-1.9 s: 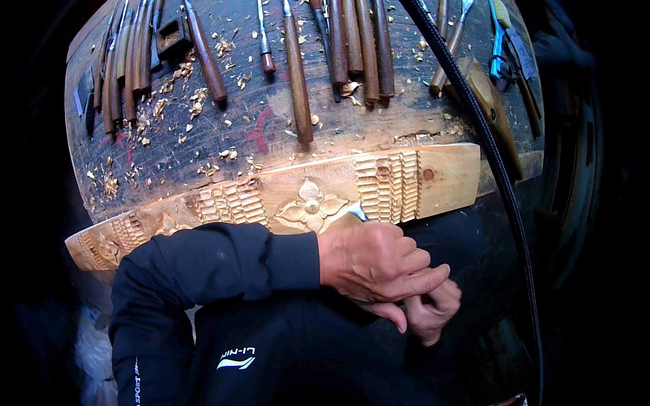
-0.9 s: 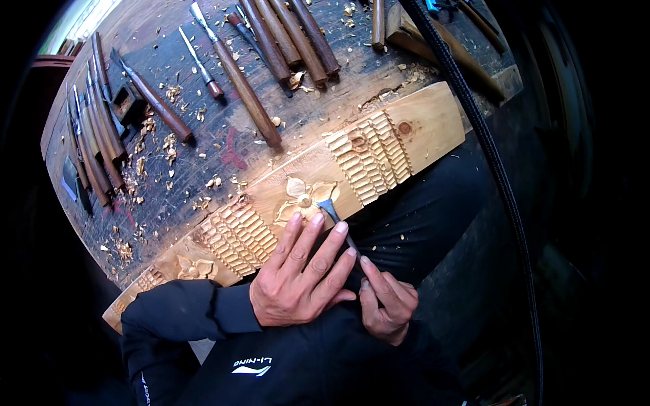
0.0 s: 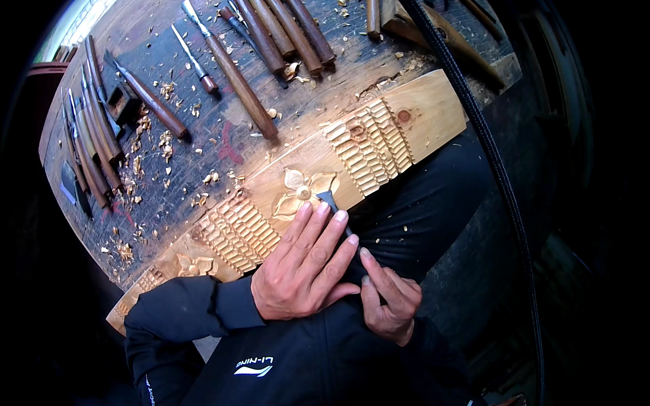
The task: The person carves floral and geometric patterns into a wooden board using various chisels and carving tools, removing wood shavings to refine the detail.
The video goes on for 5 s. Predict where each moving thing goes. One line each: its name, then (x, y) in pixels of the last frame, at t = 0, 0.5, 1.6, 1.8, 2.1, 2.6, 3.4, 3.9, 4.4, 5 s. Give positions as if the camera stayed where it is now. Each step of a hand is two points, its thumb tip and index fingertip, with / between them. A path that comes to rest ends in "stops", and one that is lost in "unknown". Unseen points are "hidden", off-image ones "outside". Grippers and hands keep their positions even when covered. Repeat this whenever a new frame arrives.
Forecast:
wood-handled chisel with flared blade: (357, 247) (360, 238) (359, 240) (359, 240) (357, 240) stops
left hand: (356, 289)/(350, 236) (356, 285)/(352, 228) (356, 290)/(353, 228) (356, 289)/(354, 226) (353, 286)/(353, 227) (346, 273)/(352, 221) (350, 277)/(352, 223) (349, 277)/(355, 221) (350, 272)/(355, 216) (348, 278)/(353, 221)

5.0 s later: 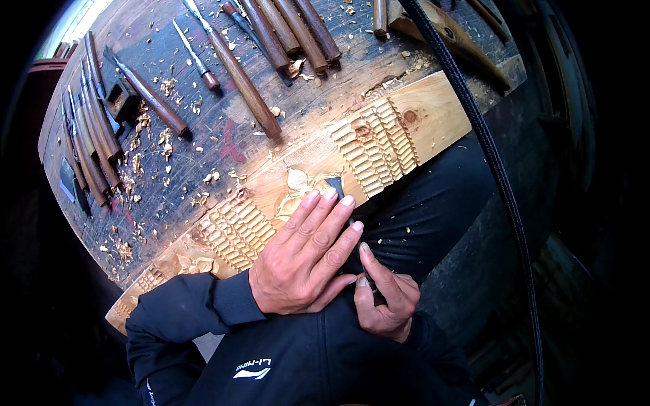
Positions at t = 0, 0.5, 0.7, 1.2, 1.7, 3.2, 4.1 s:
wood-handled chisel with flared blade: (359, 236) (450, 219) (441, 229) (419, 216) (412, 202) stops
left hand: (350, 279)/(357, 222) (345, 284)/(367, 263) (354, 293)/(373, 274) (444, 224)/(471, 193) (440, 204)/(457, 159) (446, 224)/(452, 170) (441, 204)/(448, 169)
right hand: (364, 277)/(364, 243) (434, 260)/(443, 227) (449, 257)/(447, 225) (442, 223)/(448, 220) (436, 202)/(445, 198) (430, 211)/(440, 199) (430, 205)/(440, 200)

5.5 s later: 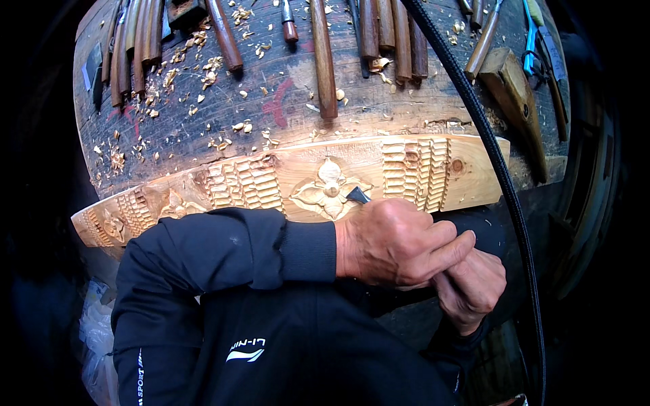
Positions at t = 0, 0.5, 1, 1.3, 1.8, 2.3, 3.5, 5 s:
wood-handled chisel with flared blade: (408, 242) (411, 246) (411, 247) (410, 246) (410, 245) (417, 254) (291, 255) (280, 232)
left hand: (438, 258)/(464, 237) (440, 262)/(468, 244) (438, 261)/(467, 246) (436, 261)/(465, 246) (437, 261)/(462, 244) (435, 273)/(464, 261) (139, 270)/(258, 201) (170, 268)/(252, 203)
right hand: (425, 262)/(435, 256) (429, 264)/(435, 259) (429, 265)/(437, 261) (432, 268)/(438, 262) (430, 266)/(437, 260) (435, 273)/(439, 275) (223, 284)/(244, 257) (213, 277)/(221, 251)

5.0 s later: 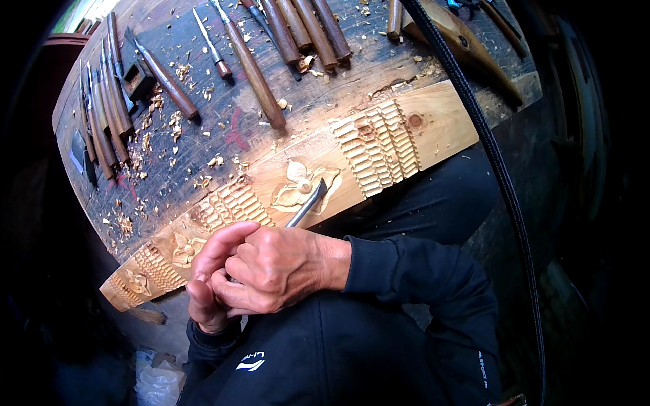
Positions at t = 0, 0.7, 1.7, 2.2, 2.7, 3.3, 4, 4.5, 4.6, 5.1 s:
wood-handled chisel with flared blade: (276, 242) (277, 243) (282, 237) (280, 245) (283, 240) (296, 246) (277, 257) (276, 255) (277, 254) (290, 246)
left hand: (180, 291)/(247, 225) (171, 297)/(246, 229) (198, 296)/(251, 222) (209, 313)/(247, 229) (220, 302)/(251, 222) (208, 337)/(214, 213) (238, 227)/(273, 233) (248, 241)/(275, 234) (252, 246)/(276, 233) (297, 268)/(299, 233)
right hand: (231, 300)/(230, 273) (235, 310)/(230, 280) (238, 305)/(234, 276) (237, 312)/(232, 286) (237, 303)/(235, 280) (205, 315)/(198, 261) (206, 310)/(174, 258) (201, 308)/(177, 261) (200, 307)/(176, 260) (205, 293)/(188, 253)

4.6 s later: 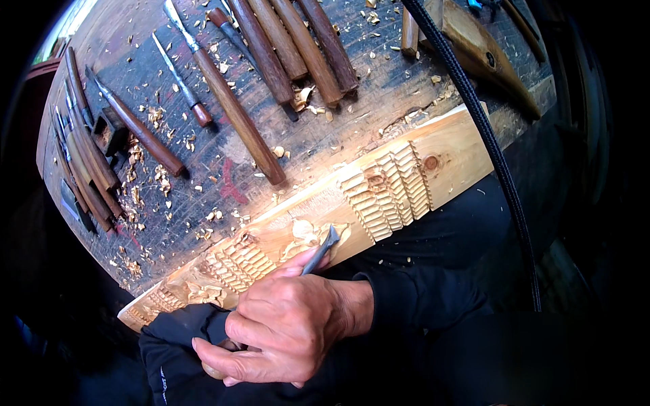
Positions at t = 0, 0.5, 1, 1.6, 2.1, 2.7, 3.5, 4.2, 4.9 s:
wood-handled chisel with flared blade: (288, 292) (302, 298) (524, 254) (403, 296) (392, 284) (391, 288) (454, 316) (402, 256) (398, 253)
left hand: (262, 275)/(283, 254) (309, 301)/(307, 264) (371, 332)/(386, 299) (371, 317)/(369, 243) (370, 310)/(362, 235) (368, 313)/(366, 246) (353, 290)/(346, 287) (426, 320)/(442, 250) (432, 320)/(436, 246)
right hand: (230, 365)/(202, 338) (230, 348)/(209, 324) (607, 303)/(557, 232) outside/(419, 366) outside/(401, 355) outside/(412, 359) (500, 370)/(475, 311) (418, 289)/(420, 276) (423, 275)/(423, 268)

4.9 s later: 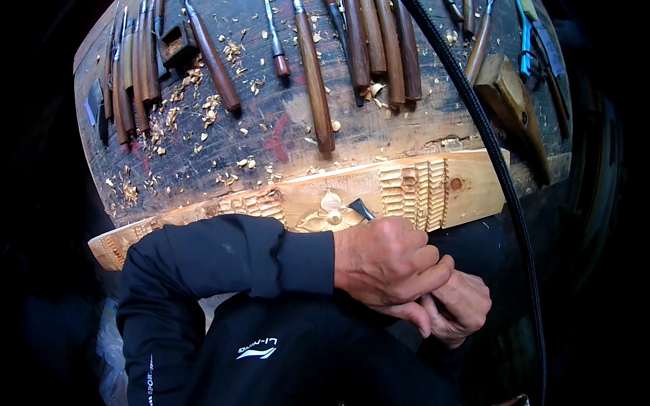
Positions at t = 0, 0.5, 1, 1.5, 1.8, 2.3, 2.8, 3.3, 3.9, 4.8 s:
wood-handled chisel with flared blade: (402, 259) (398, 257) (397, 256) (396, 255) (399, 256) (397, 254) (399, 256) (401, 252) (419, 237) (426, 226)
left hand: (419, 330)/(439, 260) (424, 325)/(429, 260) (425, 321)/(431, 258) (427, 319)/(427, 264) (426, 322)/(430, 264) (427, 318)/(428, 263) (428, 324)/(433, 265) (429, 318)/(440, 252) (454, 299)/(465, 233) (458, 295)/(481, 204)
right hand: (417, 288)/(421, 279) (410, 285)/(420, 278) (408, 284)/(418, 278) (409, 282)/(419, 276) (409, 283)/(419, 279) (410, 282)/(419, 279) (407, 289)/(420, 277) (413, 285)/(423, 273) (434, 266)/(448, 258) (447, 251)/(453, 237)

